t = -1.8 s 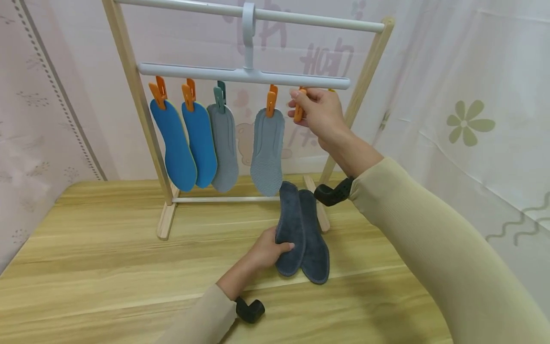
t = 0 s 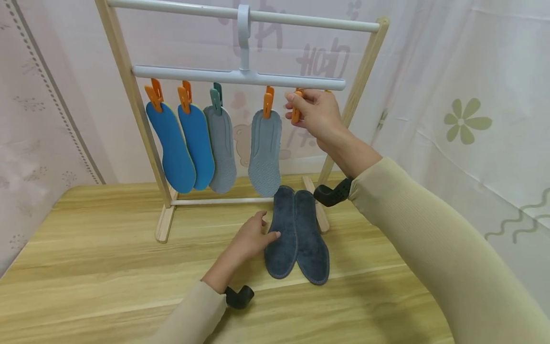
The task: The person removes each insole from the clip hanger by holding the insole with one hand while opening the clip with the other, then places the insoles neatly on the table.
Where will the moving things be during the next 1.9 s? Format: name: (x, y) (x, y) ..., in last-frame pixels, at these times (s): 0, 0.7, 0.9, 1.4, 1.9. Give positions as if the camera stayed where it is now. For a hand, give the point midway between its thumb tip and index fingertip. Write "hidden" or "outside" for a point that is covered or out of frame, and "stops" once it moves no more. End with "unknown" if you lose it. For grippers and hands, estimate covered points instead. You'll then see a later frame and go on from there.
light gray insole: (265, 154) (265, 154) (265, 154) (265, 166) (269, 171)
left hand: (282, 221) (268, 191) (267, 188) (276, 188) (285, 196)

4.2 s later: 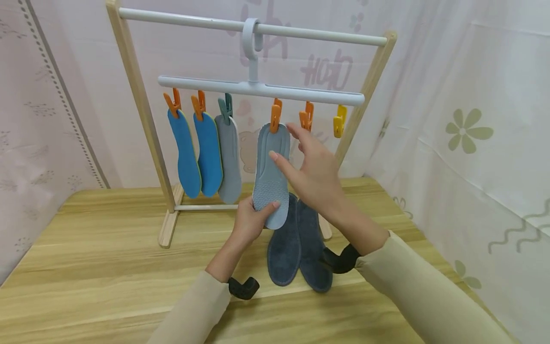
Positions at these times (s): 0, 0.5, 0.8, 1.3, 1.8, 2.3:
right hand: (288, 139) (281, 111) (279, 98) stops

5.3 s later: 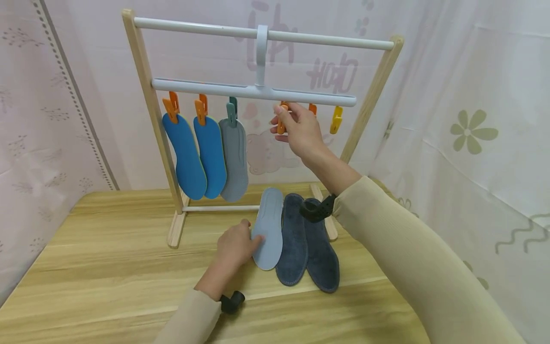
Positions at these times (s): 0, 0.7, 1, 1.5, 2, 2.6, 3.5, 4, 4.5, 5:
light gray insole: (235, 160) (235, 160) (235, 160) (231, 158) (240, 160) (259, 166) (255, 177) stops
left hand: (266, 232) (270, 196) (259, 183) (248, 177) (241, 177) (256, 186) (266, 194) stops
right hand: (282, 107) (283, 108) (283, 108) (284, 109) (285, 109) (286, 110) (287, 112) (292, 108) (295, 130) (277, 135)

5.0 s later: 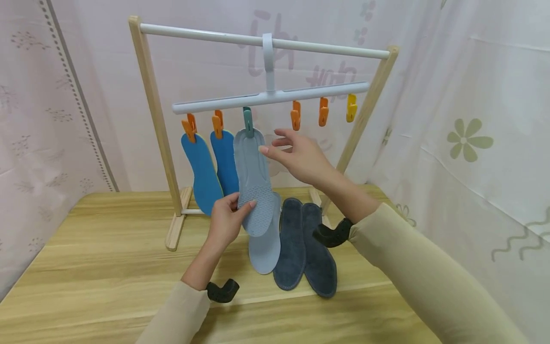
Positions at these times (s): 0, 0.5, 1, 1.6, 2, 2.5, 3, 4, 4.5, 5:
light gray insole: (254, 182) (253, 182) (253, 182) (252, 183) (252, 184) (248, 190) (252, 212) (243, 223) (246, 225) (245, 227)
white hanger with colored clips: (271, 97) (271, 97) (272, 96) (272, 96) (274, 97) (273, 96) (267, 96) (257, 96) stops
left hand: (263, 198) (261, 198) (261, 198) (260, 199) (261, 199) (255, 206) (258, 222) (248, 230) stops
right hand: (277, 139) (265, 122) (258, 115) (254, 113) (257, 111) (255, 111) (247, 110) (237, 112) stops

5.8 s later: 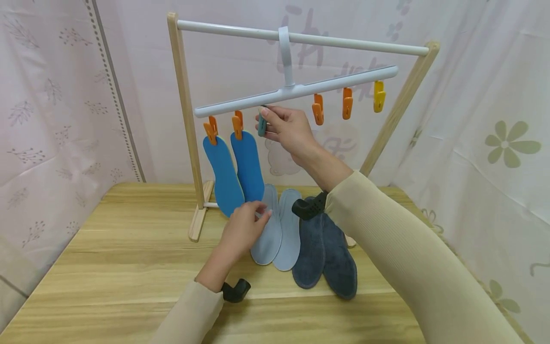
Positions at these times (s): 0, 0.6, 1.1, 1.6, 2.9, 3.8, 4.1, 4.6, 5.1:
blue insole: (249, 168) (249, 168) (247, 172) (260, 178) (252, 190) (236, 187) (236, 188) (237, 191) (235, 193)
left hand: (279, 210) (261, 188) (255, 186) (263, 190) (271, 196) (260, 193) stops
right hand: (270, 110) (271, 111) (272, 112) (276, 112) (274, 113) (255, 117) (258, 115) (251, 112) (246, 115)

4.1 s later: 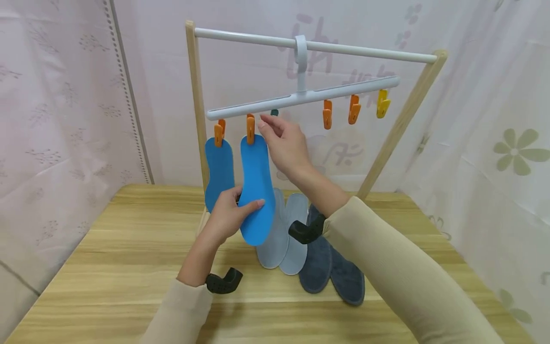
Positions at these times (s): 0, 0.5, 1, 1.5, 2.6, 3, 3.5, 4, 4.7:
blue insole: (257, 189) (258, 191) (258, 192) (257, 192) (255, 203) (262, 218) (258, 225) (254, 226) (251, 225)
left hand: (269, 196) (270, 196) (269, 196) (268, 197) (264, 208) (270, 222) (267, 230) (264, 230) (262, 227)
right hand: (269, 120) (262, 116) (257, 119) (257, 118) (258, 118) (258, 119) (252, 122) (247, 122) (245, 122)

